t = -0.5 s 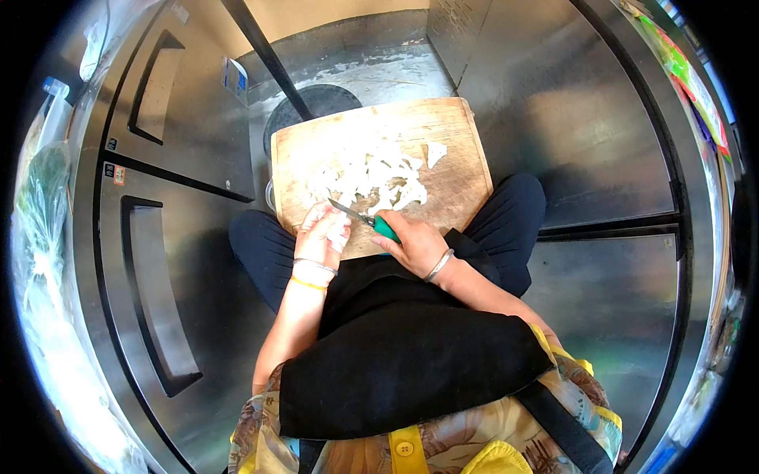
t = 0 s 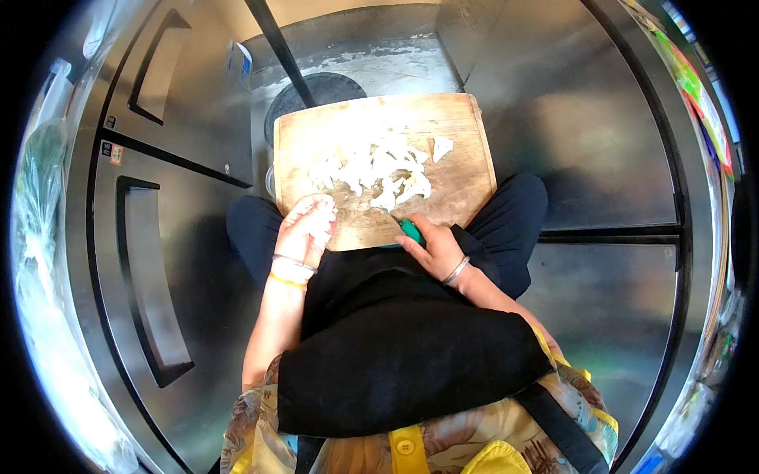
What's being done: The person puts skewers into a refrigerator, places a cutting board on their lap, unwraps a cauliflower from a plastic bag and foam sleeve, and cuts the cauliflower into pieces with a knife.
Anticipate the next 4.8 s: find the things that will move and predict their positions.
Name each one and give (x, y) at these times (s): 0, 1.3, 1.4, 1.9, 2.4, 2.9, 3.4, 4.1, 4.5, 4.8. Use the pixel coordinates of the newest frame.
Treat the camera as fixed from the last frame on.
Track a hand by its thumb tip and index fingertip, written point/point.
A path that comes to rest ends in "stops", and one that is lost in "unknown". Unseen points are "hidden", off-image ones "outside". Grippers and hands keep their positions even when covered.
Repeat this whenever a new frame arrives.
small knife with green handle: (403, 225) (460, 161) (454, 165) (368, 192) (375, 195) (374, 198) (370, 230) (361, 222) (356, 225) (373, 231)
large cauliflower floret: (321, 217) (320, 205) (321, 206) (345, 214) (348, 218) (350, 223) (324, 200) (328, 201) (322, 202) (312, 202)
left hand: (321, 204)/(325, 197) (310, 199)/(313, 191) (310, 201)/(314, 192) (340, 212)/(339, 199) (335, 211)/(336, 200) (337, 233)/(342, 210) (328, 204)/(326, 203) (335, 208)/(331, 203) (330, 206)/(328, 202) (322, 207)/(317, 205)
right hand: (399, 240)/(404, 222) (443, 170)/(449, 169) (439, 172)/(445, 168) (359, 221)/(362, 199) (359, 218)/(362, 202) (359, 208)/(363, 205) (371, 239)/(380, 229) (364, 231)/(375, 224) (361, 235)/(372, 228) (373, 240)/(383, 232)

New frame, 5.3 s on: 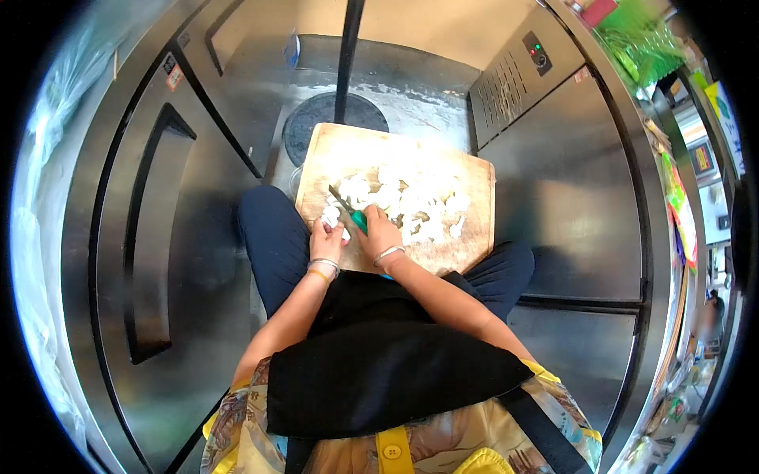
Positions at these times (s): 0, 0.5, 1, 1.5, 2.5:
small knife with green handle: (353, 214) (365, 239) (374, 229) (379, 225) (414, 245)
large cauliflower floret: (332, 218) (342, 211) (345, 213) (344, 208) (342, 174)
left hand: (340, 224)/(335, 220) (349, 221)/(343, 213) (334, 205)/(331, 200) (347, 222)/(335, 206) (341, 176)/(342, 161)
right hand: (359, 228)/(368, 214) (375, 252)/(376, 238) (376, 241)/(379, 227) (377, 238)/(384, 219) (405, 256)/(412, 243)

